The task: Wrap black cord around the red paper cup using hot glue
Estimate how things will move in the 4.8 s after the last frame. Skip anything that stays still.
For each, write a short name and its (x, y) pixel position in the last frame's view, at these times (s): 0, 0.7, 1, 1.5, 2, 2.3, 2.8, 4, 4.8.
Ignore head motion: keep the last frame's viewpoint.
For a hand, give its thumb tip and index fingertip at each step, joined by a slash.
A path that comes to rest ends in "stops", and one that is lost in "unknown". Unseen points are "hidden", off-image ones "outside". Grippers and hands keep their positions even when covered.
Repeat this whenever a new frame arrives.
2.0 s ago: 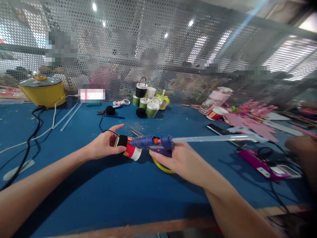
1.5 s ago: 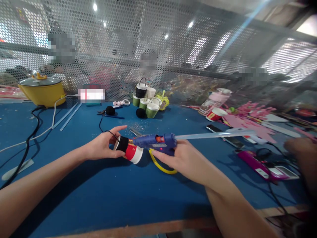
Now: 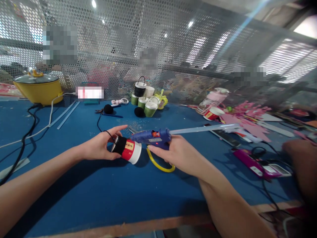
red paper cup with white rim and black wrapping: (127, 149) (125, 148) (127, 149) (128, 150) (126, 149) (127, 150) (127, 156) (134, 154) (130, 152)
blue hot glue gun: (155, 138) (153, 147) (155, 144) (155, 138) (157, 121) (150, 122) (153, 127) stops
black cord: (107, 132) (106, 130) (107, 130) (107, 132) (107, 132) (107, 132) (108, 135) (123, 132) (124, 133)
left hand: (120, 155)/(128, 126) (122, 152)/(124, 123) (122, 152)/(123, 123) (120, 156)/(127, 125) (120, 154)/(125, 124) (121, 154)/(126, 127) (123, 154)/(129, 137) (125, 159)/(136, 131) (131, 154)/(128, 132)
right hand: (150, 145)/(154, 153) (149, 155)/(151, 160) (149, 153)/(155, 162) (151, 144)/(151, 150) (153, 128)/(158, 135) (150, 125)/(153, 131) (114, 142)/(117, 147) (134, 136)/(136, 140) (132, 138)/(133, 141)

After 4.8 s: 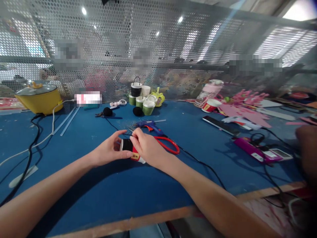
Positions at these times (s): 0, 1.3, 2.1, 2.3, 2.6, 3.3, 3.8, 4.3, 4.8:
red paper cup with white rim and black wrapping: (132, 151) (132, 151) (133, 152) (133, 152) (137, 159) (129, 144) (126, 141) (124, 137) (123, 136)
blue hot glue gun: (149, 126) (149, 126) (149, 126) (148, 125) (148, 124) (147, 123) (151, 117) (147, 122) (147, 131)
black cord: (124, 134) (124, 133) (125, 129) (128, 129) (112, 129) (109, 137) (106, 134) (104, 130) (104, 130)
left hand: (132, 153)/(128, 132) (131, 156)/(130, 131) (131, 154)/(123, 130) (131, 153)/(125, 131) (133, 163)/(135, 140) (126, 149)/(118, 121) (122, 144)/(116, 120) (121, 139)/(115, 118) (121, 139)/(115, 118)
right hand: (132, 137)/(133, 140) (132, 137)/(134, 141) (129, 131)/(131, 133) (123, 118)/(124, 121) (93, 107)/(95, 108) (154, 129)/(156, 127) (150, 129)/(149, 131) (143, 132)/(145, 136) (146, 139)/(146, 143)

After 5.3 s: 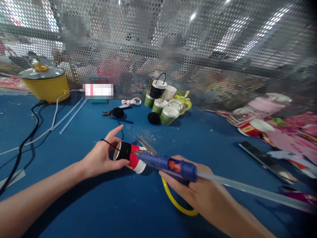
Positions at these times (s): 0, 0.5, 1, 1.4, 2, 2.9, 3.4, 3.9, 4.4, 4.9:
red paper cup with white rim and black wrapping: (130, 155) (131, 156) (131, 157) (131, 160) (133, 162) (134, 163) (130, 158) (130, 158) (133, 163) (132, 159)
blue hot glue gun: (168, 166) (169, 170) (169, 167) (171, 168) (171, 159) (171, 160) (169, 169) (168, 170) (168, 159) (170, 140)
black cord: (106, 141) (106, 142) (107, 144) (107, 148) (107, 150) (107, 150) (106, 145) (106, 143) (106, 150) (106, 148)
left hand: (127, 160)/(123, 125) (127, 162)/(123, 126) (127, 164)/(124, 126) (126, 167)/(127, 129) (125, 169)/(129, 133) (125, 170)/(132, 135) (126, 167)/(125, 127) (126, 165)/(123, 126) (125, 170)/(129, 132) (125, 166)/(124, 128)
right hand: (161, 172)/(165, 178) (163, 174)/(166, 179) (165, 172)/(165, 178) (170, 169)/(163, 176) (165, 166)/(166, 171) (167, 167)/(161, 167) (165, 178)/(162, 178) (166, 179)/(163, 178) (164, 166)/(164, 170) (164, 150)/(169, 155)

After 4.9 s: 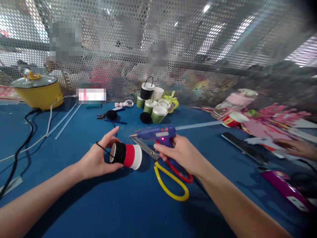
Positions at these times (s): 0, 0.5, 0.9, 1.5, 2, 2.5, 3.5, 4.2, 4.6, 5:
red paper cup with white rim and black wrapping: (126, 155) (126, 154) (127, 161) (132, 166) (133, 166) (131, 160) (130, 167) (132, 168) (134, 174) (132, 163)
black cord: (102, 147) (102, 143) (108, 143) (126, 134) (128, 140) (127, 138) (123, 143) (127, 143) (115, 154) (109, 147)
left hand: (121, 163)/(118, 127) (122, 159)/(114, 124) (123, 163)/(118, 126) (125, 173)/(125, 133) (125, 175)/(127, 136) (127, 173)/(126, 136) (127, 167)/(126, 138) (128, 174)/(121, 132) (131, 180)/(131, 145) (127, 169)/(121, 131)
right hand: (154, 144)/(159, 148) (148, 132)/(150, 134) (115, 147)/(118, 154) (127, 140)/(133, 145) (129, 141)/(134, 149) (130, 141)/(132, 146) (126, 145)/(130, 150) (122, 128)/(127, 133) (118, 119)/(120, 124) (163, 141)/(163, 141)

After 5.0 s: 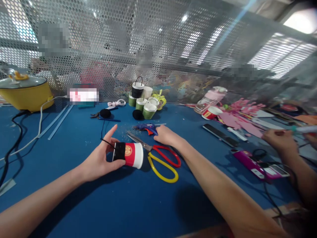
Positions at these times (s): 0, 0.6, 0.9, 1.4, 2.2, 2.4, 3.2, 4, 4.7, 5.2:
red paper cup with white rim and black wrapping: (128, 154) (124, 150) (121, 149) (121, 149) (122, 150) (122, 150) (122, 150) (123, 152) (124, 152) (121, 150)
blue hot glue gun: (149, 128) (154, 134) (153, 146) (151, 150) (152, 147) (152, 147) (152, 153) (154, 146) (153, 146) (152, 154)
left hand: (124, 160)/(116, 127) (121, 155)/(114, 124) (120, 153)/(111, 123) (120, 153)/(111, 123) (118, 157)/(115, 123) (119, 157)/(115, 123) (119, 157)/(114, 123) (117, 159)/(117, 124) (117, 160)/(118, 124) (118, 157)/(114, 123)
right hand: (155, 134)/(155, 134) (148, 145)/(146, 146) (148, 153)/(146, 157) (148, 155)/(146, 159) (151, 152)/(146, 154) (153, 149)/(148, 155) (153, 156)/(147, 157) (151, 149)/(147, 153) (152, 149)/(148, 153) (154, 161)/(146, 161)

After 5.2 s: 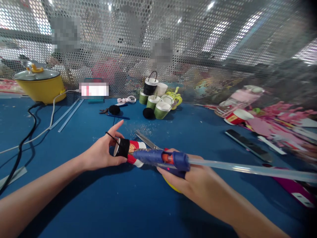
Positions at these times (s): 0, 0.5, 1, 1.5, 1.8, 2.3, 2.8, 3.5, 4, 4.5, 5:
red paper cup with white rim and black wrapping: (129, 150) (130, 152) (131, 152) (129, 148) (129, 148) (131, 150) (133, 155) (134, 156) (135, 157) (132, 156) (135, 159)
blue hot glue gun: (163, 159) (165, 147) (166, 137) (152, 123) hidden hidden hidden (154, 129) (154, 129) (154, 129) hidden
black cord: (111, 136) (111, 138) (112, 139) (110, 134) (110, 134) (124, 131) (127, 130) (128, 130) (131, 135) (125, 135) (134, 137)
left hand: (125, 158)/(122, 121) (124, 159)/(125, 121) (123, 159)/(127, 122) (125, 155)/(122, 119) (125, 155)/(121, 119) (127, 157)/(123, 122) (129, 163)/(127, 127) (128, 165)/(128, 126) (127, 164)/(131, 128) (131, 155)/(126, 127) (131, 167)/(126, 126)

